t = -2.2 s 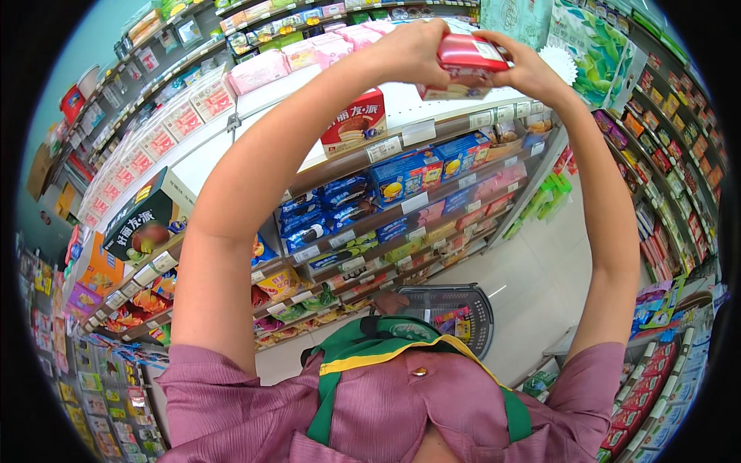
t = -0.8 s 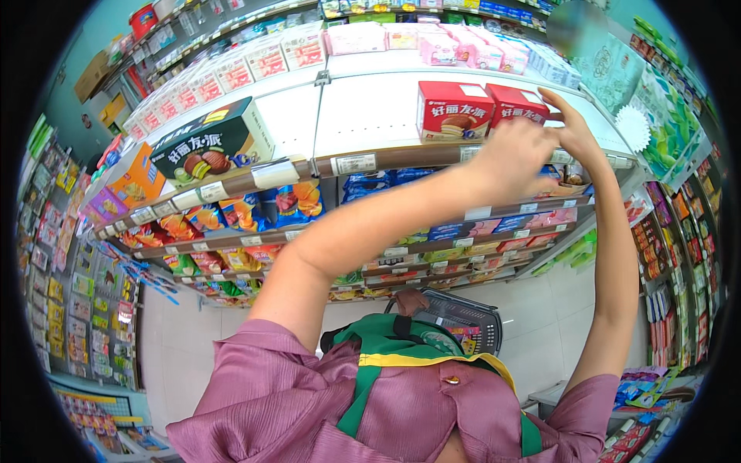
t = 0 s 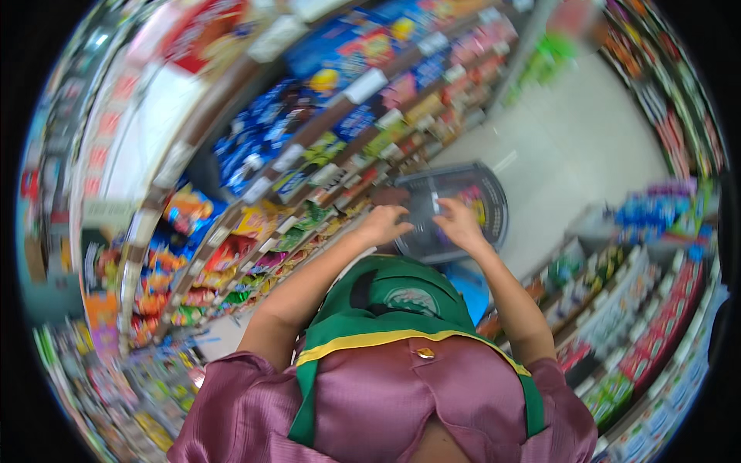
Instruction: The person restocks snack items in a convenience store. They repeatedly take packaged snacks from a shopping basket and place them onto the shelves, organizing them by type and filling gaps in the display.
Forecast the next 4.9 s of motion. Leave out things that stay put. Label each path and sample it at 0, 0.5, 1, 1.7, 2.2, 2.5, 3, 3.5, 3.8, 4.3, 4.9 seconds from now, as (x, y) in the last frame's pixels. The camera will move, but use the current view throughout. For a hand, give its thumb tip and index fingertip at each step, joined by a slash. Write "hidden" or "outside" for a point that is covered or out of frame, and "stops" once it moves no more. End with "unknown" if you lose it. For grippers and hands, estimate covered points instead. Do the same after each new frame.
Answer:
red Choco Pie box: (208, 32) (208, 32) (208, 32) (208, 32) (208, 32) (208, 32) (208, 32) (208, 32) (208, 32) (226, 18) (248, 9)
yellow custard pie box: (476, 211) (476, 211) (476, 211) (473, 218) (459, 211) (442, 202) (324, 202) (110, 131) (149, 104) (153, 112) (153, 112)
left hand: (413, 227)/(408, 212) (411, 245)/(405, 238) (448, 227)/(442, 224) (429, 225)/(424, 225) (448, 201)/(439, 193) (427, 202)/(424, 179) (318, 221)/(298, 155) (132, 147)/(104, 106) (159, 115)/(145, 84) (213, 45)/(188, 3) (246, 17)/outside
right hand: (438, 218)/(441, 200) (425, 253)/(431, 247) (457, 230)/(459, 235) (465, 221)/(465, 226) (456, 224)/(456, 215) (452, 221)/(461, 196) (367, 210)/(369, 141) (175, 83)/(128, 56) (194, 72)/(165, 45) outside outside

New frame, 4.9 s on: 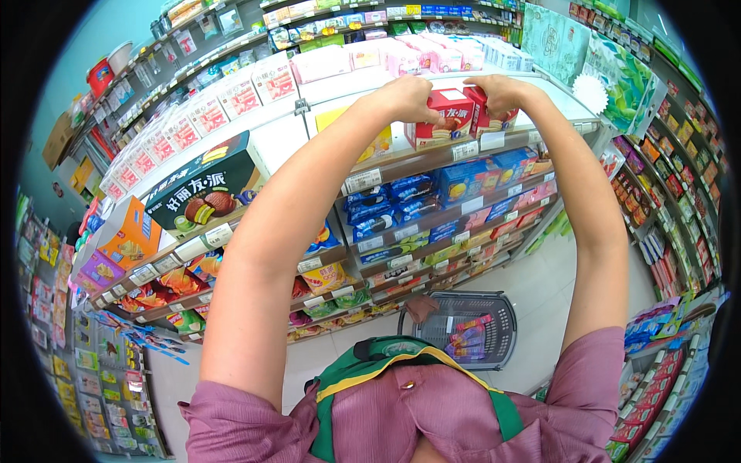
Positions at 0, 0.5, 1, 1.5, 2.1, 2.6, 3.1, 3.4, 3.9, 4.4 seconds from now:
gray shopping basket: (461, 330) (461, 330) (461, 330) (461, 330) (455, 333) (401, 339) (365, 351) (345, 360) (331, 373) (242, 378)
slim purple snack packet: (460, 339) (460, 339) (460, 339) (460, 339) (460, 339) (460, 339) (460, 339) (460, 339) (460, 339) (340, 371)
left hand: (442, 124)/(426, 94) (427, 282)/(431, 255) (379, 351)/(382, 339) (368, 374)/(367, 365) (343, 374)/(341, 367) (341, 357)/(346, 335) (307, 367)/(306, 347) (292, 383)/(294, 362) (281, 389)/(278, 380) (320, 379)/(322, 379)
right hand: (494, 117)/(467, 83) (481, 227)/(472, 192) (403, 369)/(411, 355) (391, 368)/(398, 361) (388, 353)/(403, 348) (336, 374)/(349, 367) (309, 391)/(317, 389) (302, 401)/(310, 400) (295, 396)/(297, 401) (333, 377)/(342, 379)

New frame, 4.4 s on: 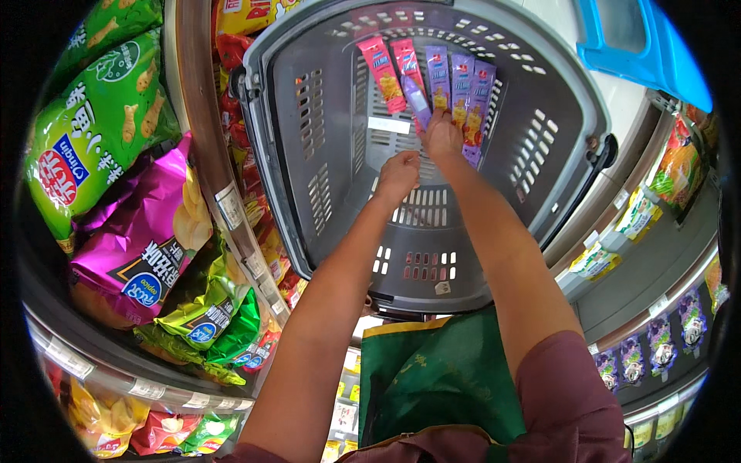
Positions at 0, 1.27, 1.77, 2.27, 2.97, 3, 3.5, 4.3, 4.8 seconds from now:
slim purple snack packet: (419, 108) outside hidden hidden hidden hidden hidden hidden hidden

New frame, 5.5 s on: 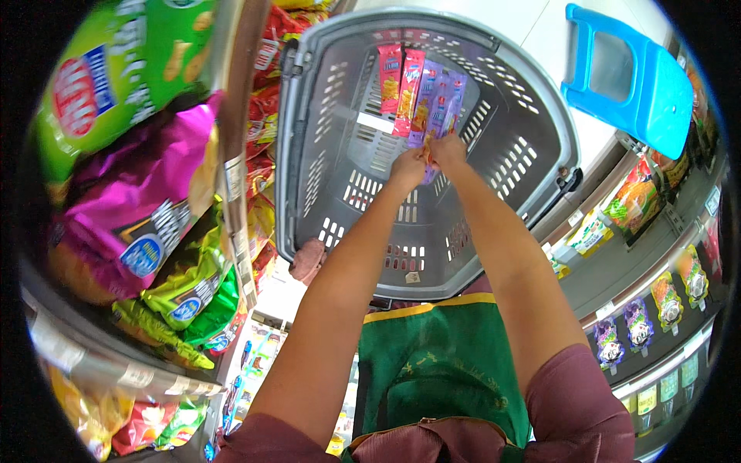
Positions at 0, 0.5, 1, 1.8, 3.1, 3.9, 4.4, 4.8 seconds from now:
slim purple snack packet: (439, 130) (402, 258) hidden hidden hidden hidden hidden hidden
left hand: (429, 157)/(425, 152) (405, 248)/(399, 222) unknown
right hand: (428, 135)/(439, 146) (401, 272)/(405, 256) unknown

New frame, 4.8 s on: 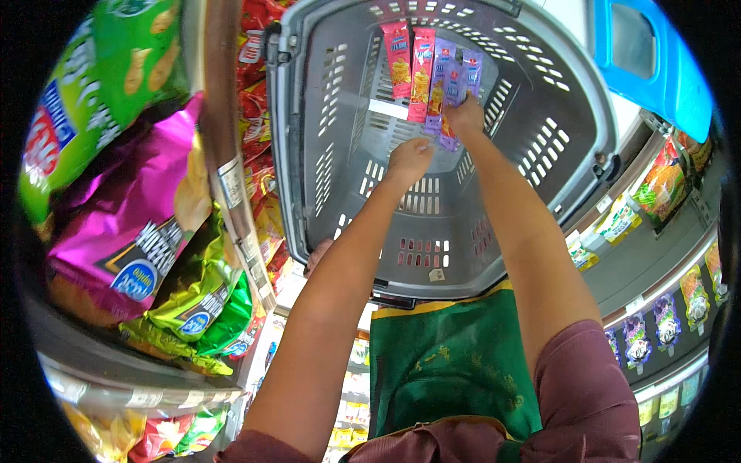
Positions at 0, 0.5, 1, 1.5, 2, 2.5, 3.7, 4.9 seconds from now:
slim purple snack packet: (454, 102) (439, 210) hidden hidden hidden hidden hidden hidden
slim purple snack packet: (471, 81) (471, 81) (471, 81) (471, 81) (471, 81) (471, 81) (471, 81) (443, 177)
left hand: (428, 150)/(422, 143) (450, 238)/(429, 193) unknown
right hand: (443, 106)/(464, 100) (435, 233)/(430, 200) unknown

